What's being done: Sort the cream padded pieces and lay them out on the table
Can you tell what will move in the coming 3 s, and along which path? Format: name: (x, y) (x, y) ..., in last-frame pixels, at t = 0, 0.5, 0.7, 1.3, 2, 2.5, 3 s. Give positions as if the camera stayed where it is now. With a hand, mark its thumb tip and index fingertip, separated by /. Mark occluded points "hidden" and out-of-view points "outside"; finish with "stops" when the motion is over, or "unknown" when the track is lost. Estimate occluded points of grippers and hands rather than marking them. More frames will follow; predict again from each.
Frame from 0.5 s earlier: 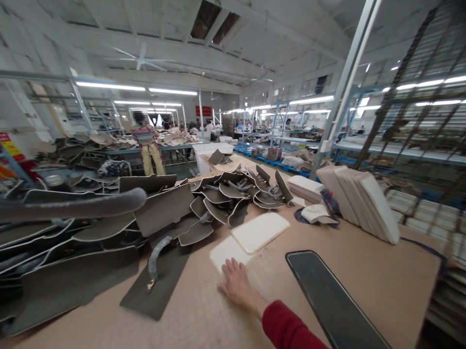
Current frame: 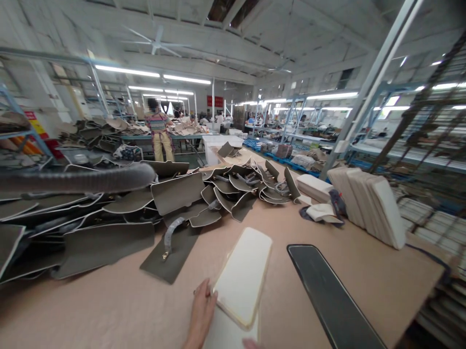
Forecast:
cream padded piece: (244, 274) (229, 251) (230, 249) (252, 275) (293, 245) (320, 241) (302, 235)
cream padded piece: hidden (234, 329) (271, 323) (251, 327) (229, 333) (230, 336) (233, 339)
left hand: (214, 292)/(207, 280) (211, 265)/(209, 262) (200, 278)/(200, 266) unknown

